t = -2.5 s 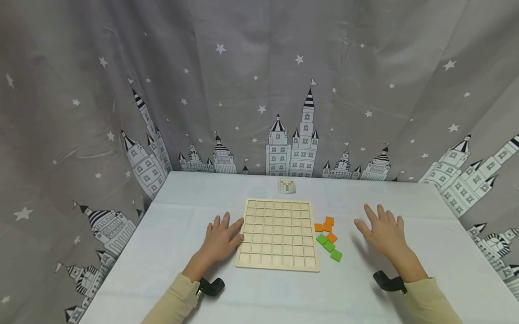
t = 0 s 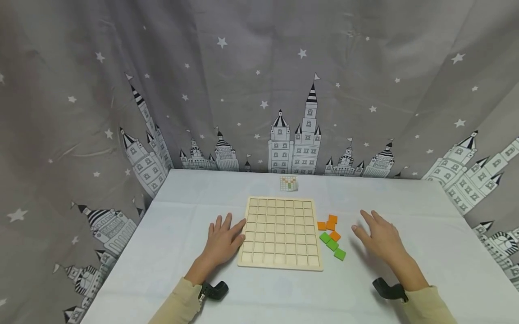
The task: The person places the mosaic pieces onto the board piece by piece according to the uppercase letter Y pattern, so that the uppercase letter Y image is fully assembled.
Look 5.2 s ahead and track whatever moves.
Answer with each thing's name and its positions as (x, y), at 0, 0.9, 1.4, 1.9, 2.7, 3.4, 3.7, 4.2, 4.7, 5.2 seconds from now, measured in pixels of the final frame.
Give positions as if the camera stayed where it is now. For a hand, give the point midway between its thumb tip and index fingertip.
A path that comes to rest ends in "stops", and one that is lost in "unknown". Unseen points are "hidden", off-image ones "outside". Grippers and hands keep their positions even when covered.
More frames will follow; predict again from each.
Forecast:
green square tile: (340, 254) (340, 254) (340, 254) (340, 254) (341, 251) (343, 251) (343, 250) (343, 249) (340, 247) (330, 238)
right hand: (348, 219) (336, 227) (328, 233) (326, 238) (323, 249) (324, 252) (325, 252) (325, 253) (323, 250) (313, 240)

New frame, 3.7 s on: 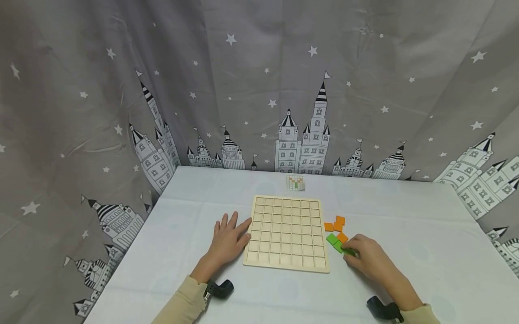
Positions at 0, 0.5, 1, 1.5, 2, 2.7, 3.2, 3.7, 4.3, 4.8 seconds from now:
green square tile: (350, 252) (351, 251) (348, 249) (338, 239) (322, 234) (294, 238) (287, 244) stops
right hand: (332, 253) (332, 254) (331, 251) (320, 240) (304, 236) (277, 240) (270, 247) stops

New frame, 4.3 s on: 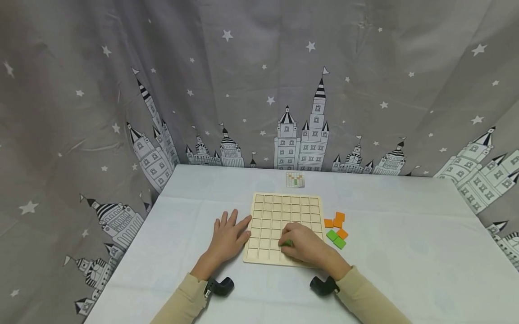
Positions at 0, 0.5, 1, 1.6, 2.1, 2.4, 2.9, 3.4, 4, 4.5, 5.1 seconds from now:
right hand: (270, 247) (271, 248) (271, 248) (271, 247) (286, 236) (301, 230) (325, 230) (332, 237) (331, 243) (326, 243) (325, 242)

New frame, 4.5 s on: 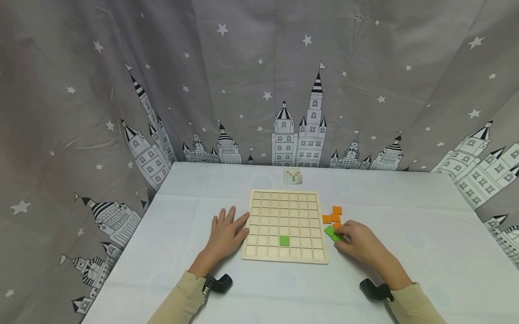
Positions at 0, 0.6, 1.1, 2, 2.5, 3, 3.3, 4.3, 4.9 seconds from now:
green square tile: (337, 238) (337, 237) (342, 237) (344, 236) (342, 235) (330, 228) (324, 226) (299, 225) (289, 225)
right hand: (324, 239) (323, 238) (326, 239) (328, 239) (327, 237) (315, 230) (307, 226) (284, 228) (274, 229)

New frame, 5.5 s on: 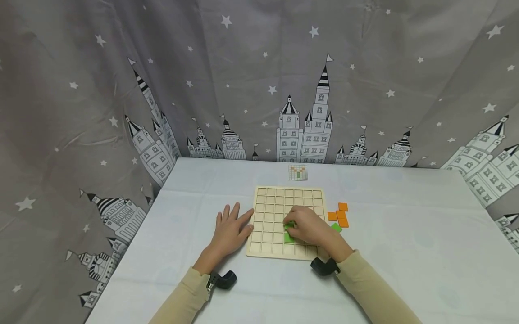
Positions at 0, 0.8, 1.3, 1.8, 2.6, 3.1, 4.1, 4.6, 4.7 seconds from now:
right hand: (276, 227) (276, 228) (275, 228) (276, 228) (276, 228) (276, 228) (304, 221) (320, 223) (321, 223)

